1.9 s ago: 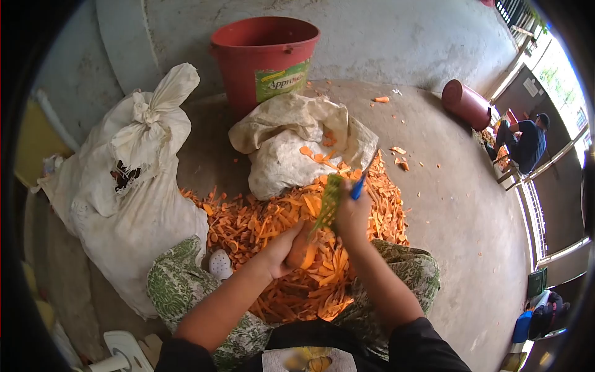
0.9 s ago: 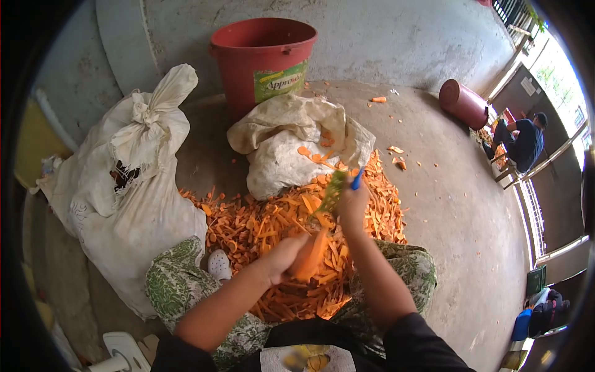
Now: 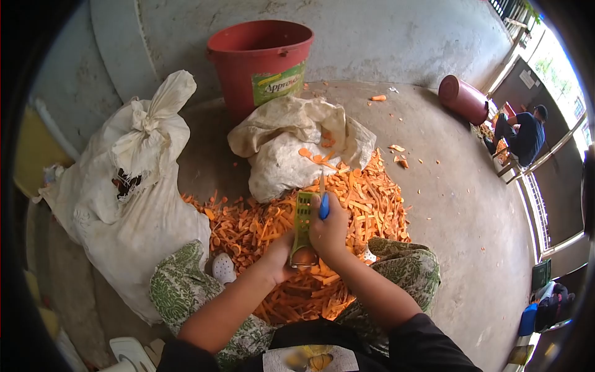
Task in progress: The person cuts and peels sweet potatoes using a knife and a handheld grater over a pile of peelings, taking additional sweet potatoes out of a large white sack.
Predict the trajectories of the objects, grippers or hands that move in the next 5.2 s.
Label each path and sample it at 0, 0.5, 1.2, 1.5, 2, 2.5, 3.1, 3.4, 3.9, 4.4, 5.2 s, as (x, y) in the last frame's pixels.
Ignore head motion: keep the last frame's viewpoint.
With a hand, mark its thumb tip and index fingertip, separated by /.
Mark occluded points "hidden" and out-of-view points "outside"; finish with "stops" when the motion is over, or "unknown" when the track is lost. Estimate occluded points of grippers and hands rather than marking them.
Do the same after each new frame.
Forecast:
blue-handled knife: (324, 197) (327, 206) (354, 188) (349, 194) (365, 179) (312, 228) (310, 239) (305, 230) (314, 218) (324, 204) (324, 202)
green handheld grater-peeler: (303, 226) (302, 228) (322, 206) (315, 219) (343, 202) (329, 257) (327, 264) (323, 258) (319, 251) (316, 245) (327, 230)
orange sweet potato: (303, 253) (300, 254) (305, 255) (300, 248) (294, 241) (287, 233) (291, 239) (288, 232) (309, 255) (300, 225) (310, 270)
left hand: (294, 225)/(313, 233) (294, 224)/(309, 227) (302, 228)/(318, 237) (298, 223)/(315, 234) (305, 230)/(305, 225) (299, 244)/(294, 221) (298, 258)/(296, 226) (295, 250)/(295, 225) (323, 271)/(324, 248) (306, 241)/(299, 215) (317, 280)/(320, 255)
right hand: (313, 198)/(316, 202) (316, 199)/(318, 207) (340, 183)/(336, 193) (332, 190)/(325, 196) (352, 176)/(347, 185) (326, 238)/(329, 235) (321, 245)/(324, 240) (320, 238)/(322, 236) (294, 243)/(295, 241) (314, 211)/(314, 214) (327, 218)/(331, 220)

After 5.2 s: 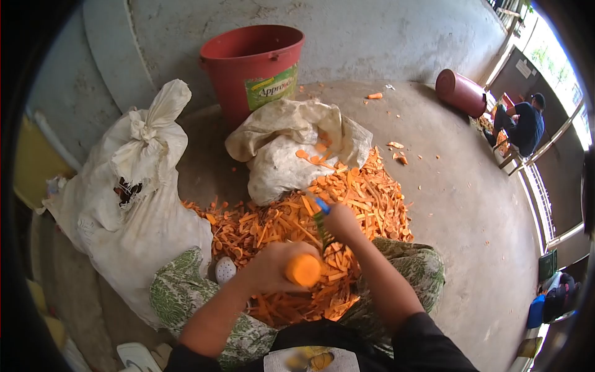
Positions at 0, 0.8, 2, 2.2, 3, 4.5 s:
blue-handled knife: (319, 202) (348, 177) (337, 178) (334, 178) (326, 178) (315, 184)
green handheld grater-peeler: (324, 230) (347, 212) (336, 213) (334, 213) (327, 211) (317, 209)
orange sweet potato: (302, 269) (255, 38) hidden hidden hidden hidden
left hand: (309, 279)/(311, 254) (211, 63)/(197, 28) outside outside (182, 247)/(191, 239) (137, 197)/(132, 196)
right hand: (322, 218)/(327, 220) (350, 190)/(356, 190) (336, 188)/(345, 191) (334, 190)/(341, 192) (325, 188)/(335, 192) (318, 193)/(323, 191)

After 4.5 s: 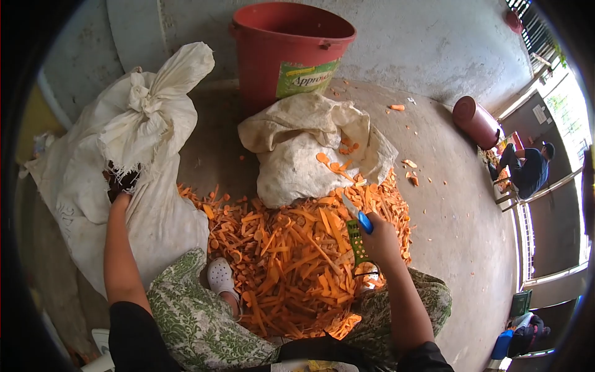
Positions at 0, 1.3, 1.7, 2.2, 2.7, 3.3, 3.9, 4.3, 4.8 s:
blue-handled knife: (360, 216) (405, 238) (421, 217) (419, 220) (414, 219) (428, 220) (422, 240) (436, 222) (413, 224)
green handheld grater-peeler: (358, 245) (359, 272) (387, 226) (388, 231) (382, 233) (386, 237) (374, 263) (400, 231) (377, 240)
orange sweet potato: hidden (344, 287) (351, 311) (347, 315) (345, 310) (343, 298) (335, 293) (345, 309) (343, 306)
left hand: (127, 177)/(122, 174) (337, 261)/(360, 264) (358, 285)/(368, 302) (352, 285)/(363, 296) (352, 285)/(360, 296) (346, 272)/(358, 282) (339, 265)/(356, 277) (348, 277)/(360, 290) (347, 277)/(359, 289)
right hand: (362, 227)/(367, 225) (384, 240)/(375, 255) (408, 212)/(399, 220) (413, 213)/(399, 222) (405, 214)/(392, 223) (409, 219)/(397, 224) (403, 234)/(387, 244) (426, 216)/(413, 220) (401, 219)/(390, 226)

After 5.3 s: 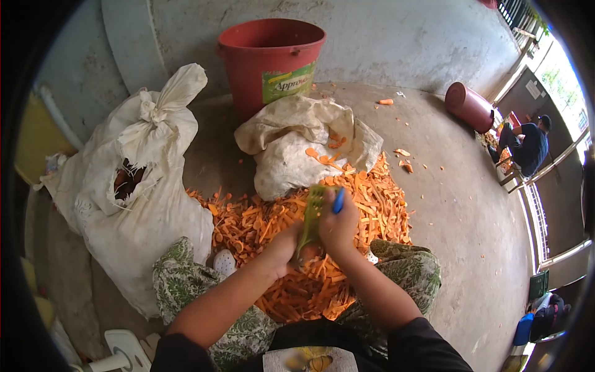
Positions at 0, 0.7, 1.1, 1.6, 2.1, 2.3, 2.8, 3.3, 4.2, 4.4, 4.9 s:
blue-handled knife: (339, 198) (384, 175) (352, 198) (342, 204) (337, 211) (357, 184) (346, 194) (331, 206) (331, 203) (329, 204) (319, 206)
green handheld grater-peeler: (311, 219) (351, 190) (320, 217) (311, 224) (306, 232) (325, 203) (315, 215) (335, 237) (331, 233) (300, 252) (313, 242)
orange sweet potato: (310, 249) (311, 252) (312, 253) (310, 254) (303, 259) (308, 255) (306, 257) (293, 214) (321, 267) (318, 248) (295, 225)
left hand: (303, 222)/(319, 231) (310, 225)/(326, 234) (306, 221)/(324, 231) (303, 219)/(322, 230) (294, 220)/(314, 229) (302, 222)/(319, 233) (301, 224)/(320, 236) (304, 226)/(294, 202) (324, 285)/(333, 253) (319, 264)/(328, 236) (296, 236)/(287, 216)
right hand: (329, 191)/(326, 197) (370, 170)/(362, 181) (339, 188)/(335, 195) (326, 194)/(325, 197) (324, 202)/(319, 206) (344, 178)/(337, 186) (335, 188)/(329, 193) (331, 215)/(334, 214) (330, 218)/(334, 221) (292, 240)/(292, 232) (310, 212)/(313, 211)

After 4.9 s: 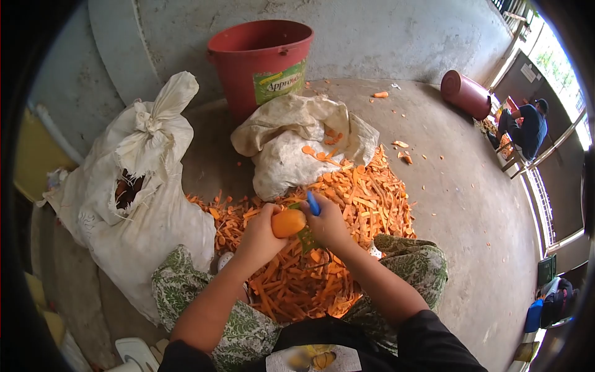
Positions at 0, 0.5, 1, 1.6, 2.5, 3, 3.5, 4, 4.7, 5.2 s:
blue-handled knife: (312, 202) (297, 218) (324, 198) (328, 182) (333, 180) (319, 181) (324, 180) (340, 177) (354, 179) (353, 176)
green handheld grater-peeler: (309, 239) (311, 247) (328, 230) (328, 219) (328, 214) (317, 209) (321, 209) (333, 214) (345, 217) (322, 211)
orange sweet potato: (288, 222) (281, 213) (282, 233) (252, 50) hidden hidden hidden hidden hidden hidden
large tapered orange sweet potato: hidden hidden hidden hidden hidden hidden hidden (91, 145) (278, 221) (300, 244)
left hand: (290, 233)/(280, 214) (284, 226)/(278, 206) (288, 244)/(286, 220) (216, 52)/(224, 12) (137, 190)/(137, 196) (145, 182)/(143, 186) (137, 185)/(134, 185) (95, 182)/(101, 163) (240, 201)/(282, 199) (292, 223)/(310, 226)
right hand: (304, 209)/(307, 208) (311, 228)/(313, 224) (327, 209)/(331, 213) (323, 194)/(327, 200) (321, 190)/(328, 197) (310, 187)/(318, 194) (315, 187)/(324, 194) (328, 186)/(335, 193) (342, 187)/(346, 192) (334, 182)/(328, 195)

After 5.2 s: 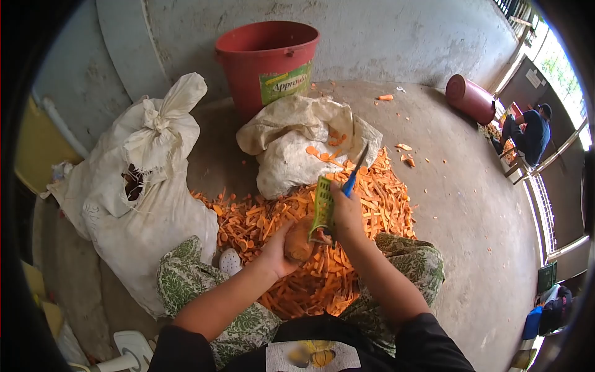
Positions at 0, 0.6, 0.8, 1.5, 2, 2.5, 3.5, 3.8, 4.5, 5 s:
blue-handled knife: (353, 176) (356, 178) (376, 177) (369, 172) (384, 170) (376, 168) (342, 186) (368, 173) (344, 184) (347, 184)
green handheld grater-peeler: (323, 208) (333, 196) (348, 190) (336, 189) (354, 183) (349, 182) (317, 203) (333, 193) (314, 206) (313, 206)
large tapered orange sweet potato: (300, 240) (313, 253) (303, 242) (297, 236) (308, 248) (312, 253) (304, 249) (298, 235) (299, 235) (293, 228)
left hand: (294, 220)/(311, 223) (305, 234)/(320, 241) (296, 221)/(313, 229) (293, 216)/(311, 227) (302, 227)/(319, 239) (308, 229)/(322, 240) (304, 222)/(320, 236) (294, 217)/(311, 228) (294, 215)/(304, 224) (286, 210)/(303, 215)
right hand: (335, 181)/(329, 193) (345, 177)/(342, 189) (365, 176)/(359, 186) (354, 169)/(345, 180) (372, 167)/(363, 176) (368, 162)/(361, 165) (333, 182)/(332, 185) (351, 171)/(344, 181) (329, 180)/(326, 191) (329, 180)/(325, 190)

